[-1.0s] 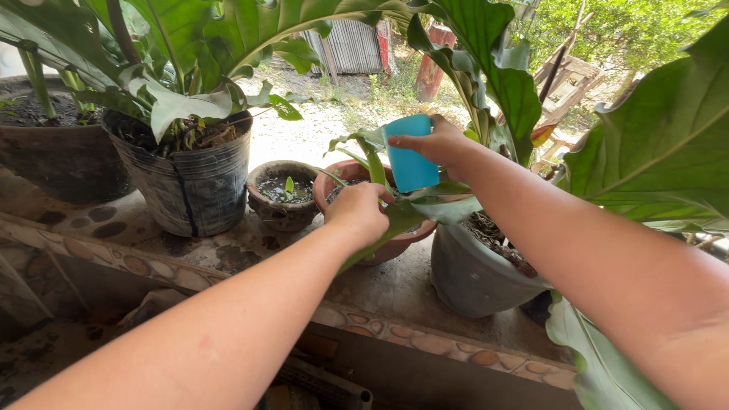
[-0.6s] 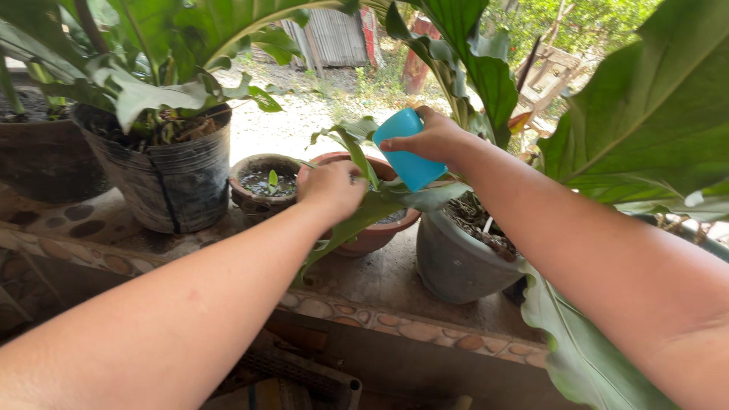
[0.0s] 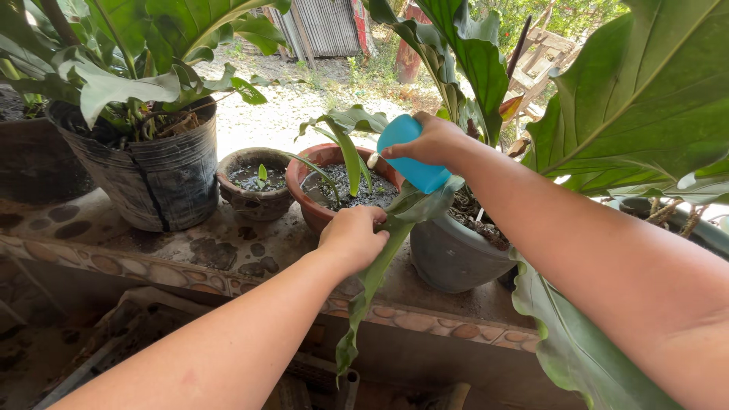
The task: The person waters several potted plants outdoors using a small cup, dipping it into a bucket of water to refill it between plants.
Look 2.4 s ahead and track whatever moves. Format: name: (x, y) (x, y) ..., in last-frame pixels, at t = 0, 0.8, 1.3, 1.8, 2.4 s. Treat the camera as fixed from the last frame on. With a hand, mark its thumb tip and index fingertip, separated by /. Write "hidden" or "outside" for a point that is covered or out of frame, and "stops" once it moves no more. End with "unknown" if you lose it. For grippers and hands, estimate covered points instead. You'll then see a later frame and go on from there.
small blue plastic cup: (412, 154) (387, 144) (409, 156) (361, 137) (211, 73)
long wavy green leaf: (385, 248) (371, 237) (371, 247) (320, 262) (320, 262)
left hand: (386, 235)/(384, 218) (365, 239)/(364, 216) (366, 235)/(371, 219) (311, 214)/(311, 198) (213, 177)/(173, 145)
right hand: (386, 159)/(419, 116) (366, 130)/(395, 109) (391, 171)/(416, 123) (341, 136)/(368, 118) (229, 109)/(218, 47)

